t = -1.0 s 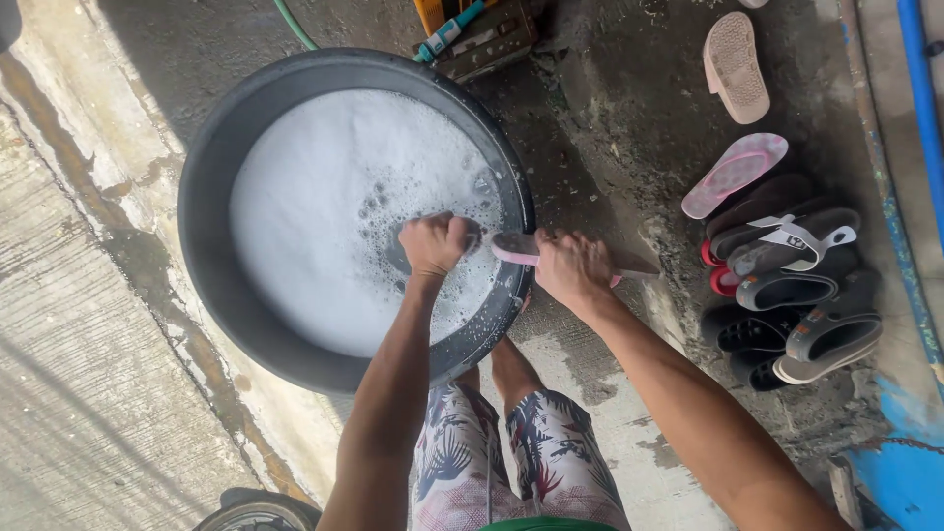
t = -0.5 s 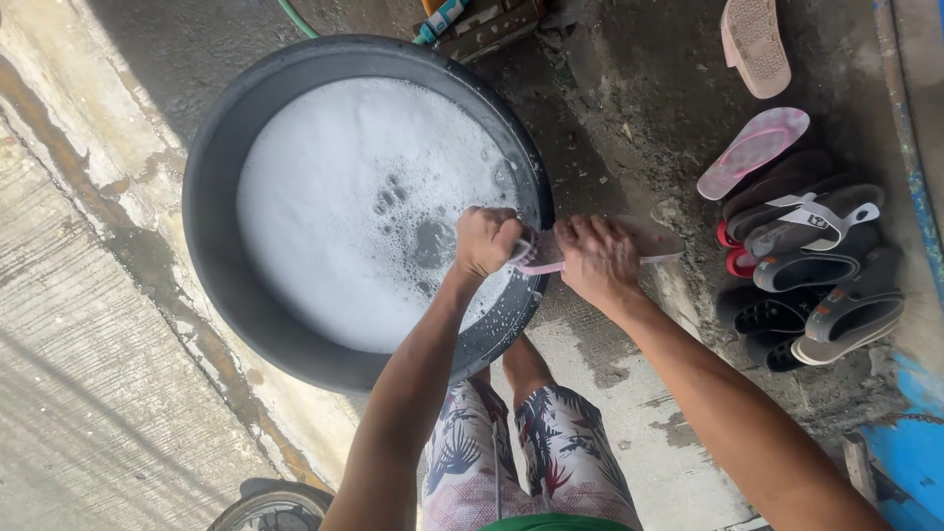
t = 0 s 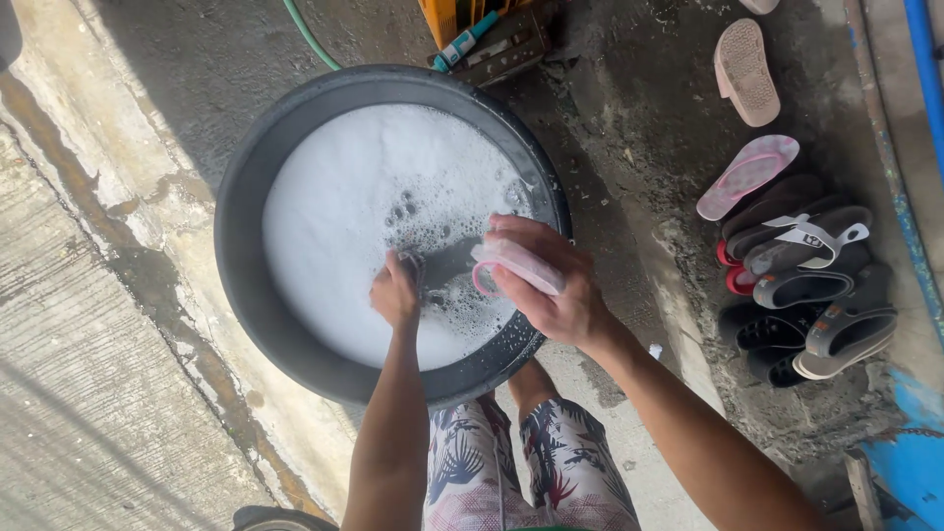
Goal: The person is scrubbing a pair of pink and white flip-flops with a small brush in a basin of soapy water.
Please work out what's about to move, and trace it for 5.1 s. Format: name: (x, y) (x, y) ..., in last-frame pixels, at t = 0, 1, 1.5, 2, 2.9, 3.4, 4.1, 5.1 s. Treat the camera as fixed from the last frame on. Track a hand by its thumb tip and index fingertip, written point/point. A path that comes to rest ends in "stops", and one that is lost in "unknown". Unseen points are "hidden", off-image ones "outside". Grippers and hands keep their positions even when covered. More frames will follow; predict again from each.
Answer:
pink and white flip-flop: (519, 268) (520, 269) (523, 264) (535, 267) (461, 259) (452, 267) (459, 263) hidden
small scrub brush: (409, 271) (478, 261) (498, 265) (490, 257) (430, 264) (386, 264) (395, 239) (395, 234)
left hand: (392, 252)/(405, 264) (466, 251)/(466, 265) (479, 246)/(485, 260) (487, 235)/(490, 244) (453, 268)/(443, 282) (428, 271)/(419, 282) (376, 217)/(396, 242) (465, 270)/(451, 268)
right hand: (498, 266)/(490, 237) (517, 281)/(508, 258) (512, 271)/(503, 249) (532, 277)/(527, 258) (451, 288)/(439, 268) (429, 284)/(434, 276) (437, 249)/(438, 225) (450, 283)/(449, 273)

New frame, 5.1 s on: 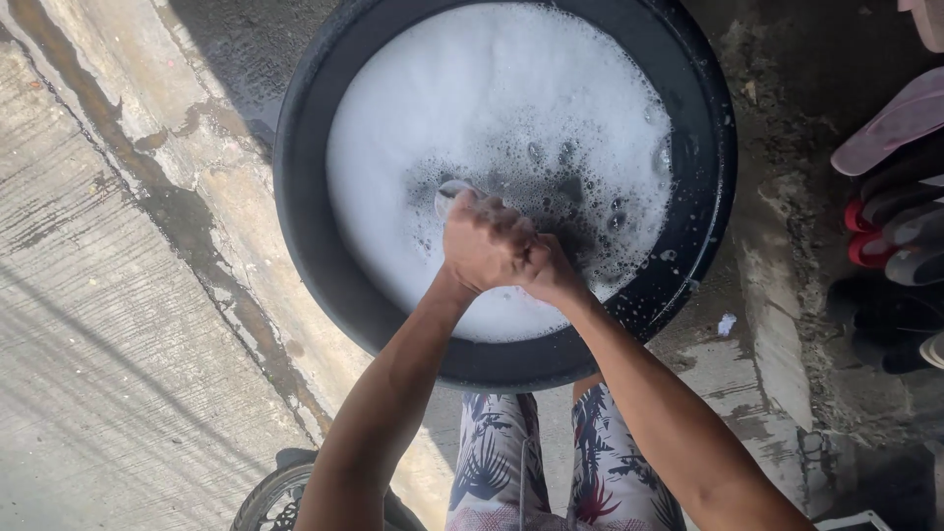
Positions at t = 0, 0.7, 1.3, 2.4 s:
pink and white flip-flop: hidden (519, 284) (576, 255) (712, 297)
small scrub brush: (460, 204) (445, 199) (429, 189) (678, 195)
left hand: (540, 249)/(523, 246) (532, 232)/(511, 240) (431, 174)/(434, 203) (686, 199)/(672, 191)
right hand: (507, 256)/(506, 245) (513, 256)/(515, 252) (616, 200)/(572, 192) (674, 241)/(655, 233)

